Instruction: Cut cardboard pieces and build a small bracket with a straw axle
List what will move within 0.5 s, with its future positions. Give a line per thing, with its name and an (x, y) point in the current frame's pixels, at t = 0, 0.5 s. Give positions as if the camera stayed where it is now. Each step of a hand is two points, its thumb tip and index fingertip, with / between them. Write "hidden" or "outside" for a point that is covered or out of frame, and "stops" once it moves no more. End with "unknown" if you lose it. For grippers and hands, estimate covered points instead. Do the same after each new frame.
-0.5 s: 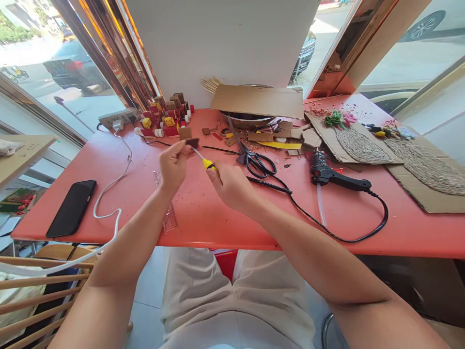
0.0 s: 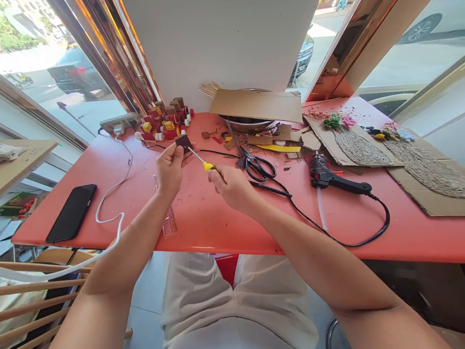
small folded brown cardboard bracket: (182, 142) (197, 147)
left hand: (183, 139)/(188, 143) (201, 152)/(206, 151)

